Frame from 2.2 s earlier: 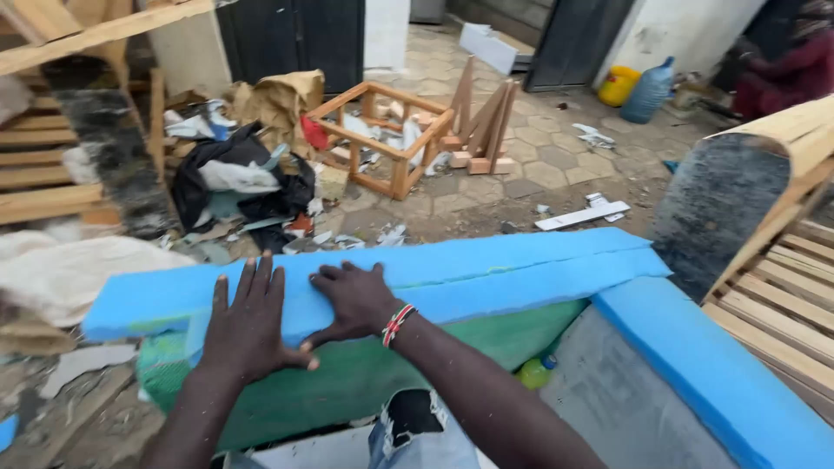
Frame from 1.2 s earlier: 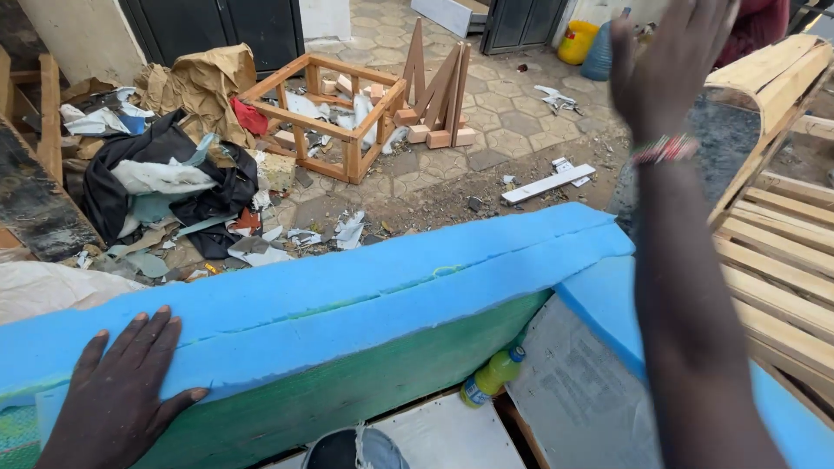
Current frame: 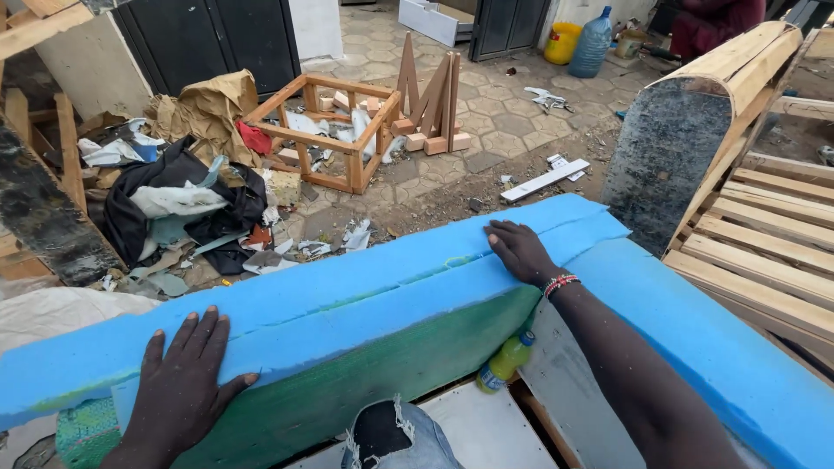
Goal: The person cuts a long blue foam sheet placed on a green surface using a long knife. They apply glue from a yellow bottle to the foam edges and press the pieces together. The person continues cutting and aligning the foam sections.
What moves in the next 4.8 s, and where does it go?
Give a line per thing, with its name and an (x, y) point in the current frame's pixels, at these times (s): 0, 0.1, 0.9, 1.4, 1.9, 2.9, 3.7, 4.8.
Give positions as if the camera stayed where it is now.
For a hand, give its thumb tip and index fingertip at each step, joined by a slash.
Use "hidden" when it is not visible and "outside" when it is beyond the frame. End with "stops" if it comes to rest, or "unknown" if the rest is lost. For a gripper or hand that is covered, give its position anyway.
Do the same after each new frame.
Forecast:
left hand: (256, 378)/(227, 315) (256, 379)/(228, 316) (267, 373)/(233, 311) (273, 360)/(242, 306) (426, 333)/(392, 270) (420, 277)/(415, 279) (398, 315)/(380, 291) (352, 303)/(348, 301)
right hand: (490, 245)/(482, 226) (487, 285)/(479, 231) (487, 255)/(480, 241) (481, 260)/(474, 236) (445, 291)/(461, 247) (453, 266)/(460, 219) (469, 256)/(484, 231) (366, 298)/(362, 285)

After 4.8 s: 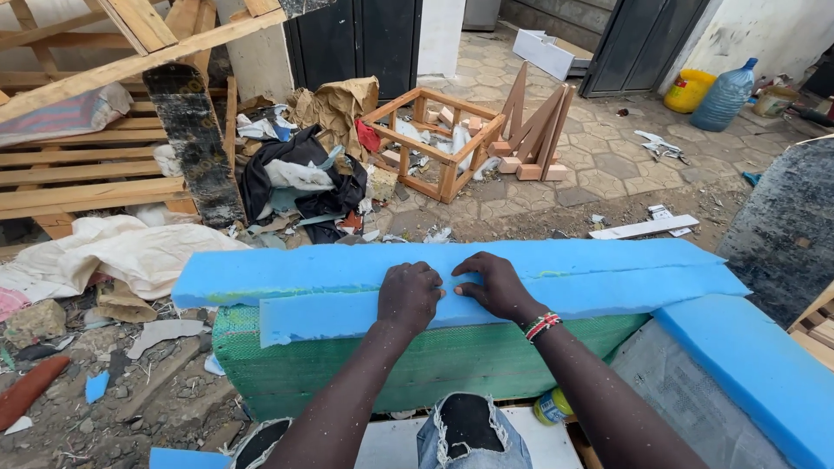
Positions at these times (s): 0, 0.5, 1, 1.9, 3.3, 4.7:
left hand: (440, 289)/(437, 287) (425, 335)/(409, 272) (412, 316)/(409, 282) (411, 316)/(408, 281) (369, 341)/(361, 276) (365, 324)/(362, 282)
right hand: (456, 286)/(454, 275) (450, 275)/(451, 272) (423, 328)/(418, 285) (445, 279)/(448, 279) (408, 346)/(415, 263) (394, 289)/(417, 279)

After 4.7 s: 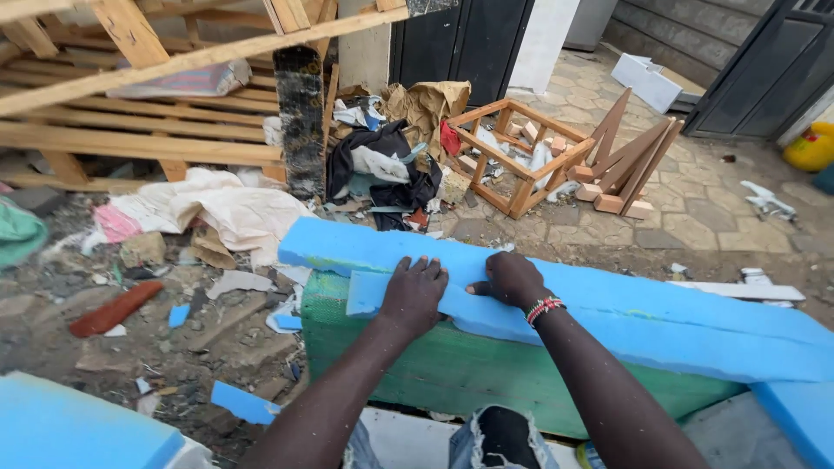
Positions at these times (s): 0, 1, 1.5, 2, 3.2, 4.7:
left hand: (444, 318)/(448, 276) (446, 328)/(452, 282) (519, 325)/(521, 305) (513, 313)/(518, 301) (378, 304)/(378, 273) (374, 308)/(368, 267)
right hand: (476, 291)/(500, 286) (521, 315)/(534, 300) (551, 294)/(545, 294) (553, 277)/(552, 305) (404, 315)/(411, 269) (405, 251)/(405, 271)

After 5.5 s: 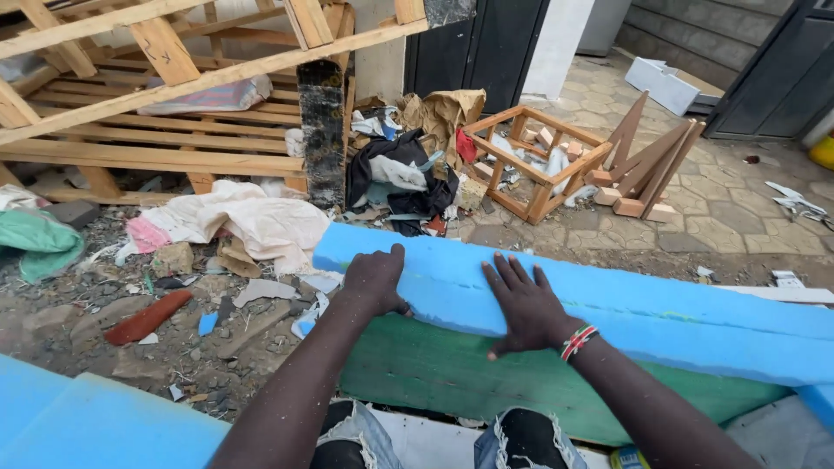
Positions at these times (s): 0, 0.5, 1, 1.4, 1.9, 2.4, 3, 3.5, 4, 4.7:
left hand: (406, 307)/(399, 261) (497, 302)/(480, 276) (494, 291)/(485, 278) (470, 319)/(473, 278) (469, 310)/(472, 274) (470, 308)/(471, 270) (437, 306)/(440, 260) (431, 306)/(435, 262) (546, 329)/(534, 282) (545, 317)/(541, 301)
right hand: (476, 339)/(482, 259) (490, 317)/(496, 276) (497, 332)/(495, 291) (500, 319)/(500, 282) (499, 261)/(495, 274) (501, 269)/(484, 262) (474, 308)/(476, 264) (489, 344)/(517, 271) (548, 331)/(568, 281) (562, 327)/(567, 280)

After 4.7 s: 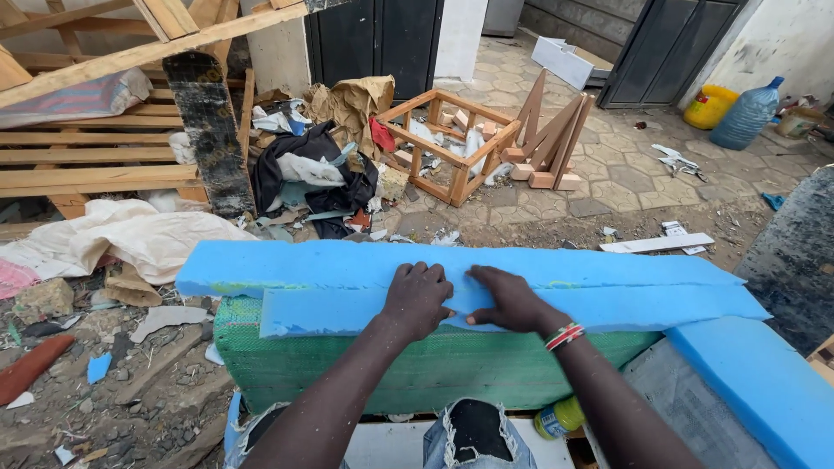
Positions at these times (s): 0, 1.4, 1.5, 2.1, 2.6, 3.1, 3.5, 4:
left hand: (451, 311)/(445, 296) (442, 316)/(435, 258) (430, 335)/(418, 259) (415, 326)/(418, 266) (421, 331)/(418, 265) (408, 324)/(391, 264) (405, 321)/(389, 260) (324, 340)/(308, 267)
right hand: (466, 320)/(468, 271) (454, 340)/(450, 296) (455, 333)/(447, 295) (427, 334)/(426, 282) (427, 334)/(424, 268) (420, 359)/(410, 287) (385, 335)/(404, 264) (390, 348)/(403, 273)

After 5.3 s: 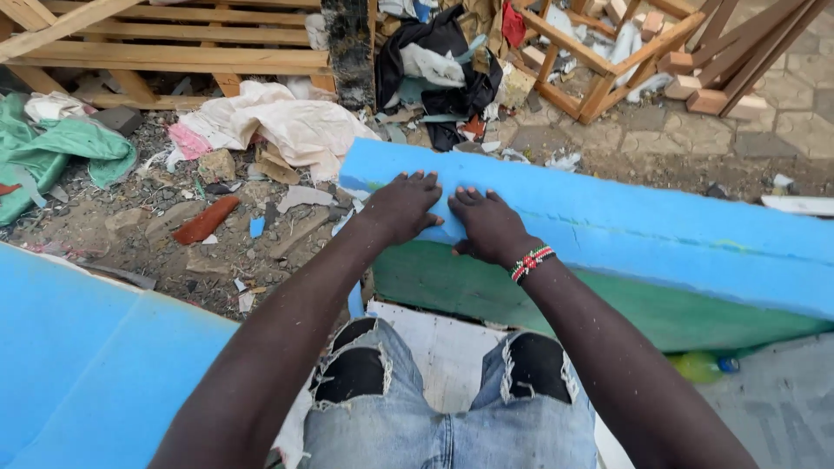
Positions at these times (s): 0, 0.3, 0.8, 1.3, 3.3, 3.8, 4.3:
long knife: hidden hidden hidden hidden outside outside (633, 124)
narrow blue foam offcut strip: hidden hidden hidden hidden outside outside (507, 322)
left hand: (440, 224)/(440, 189) (431, 232)/(429, 202) (439, 197)/(436, 195) (396, 135)/(402, 128) unknown
right hand: (454, 252)/(451, 202) (447, 203)/(458, 175) (446, 203)/(455, 195) (424, 200)/(450, 165) outside outside (562, 257)/(584, 231)

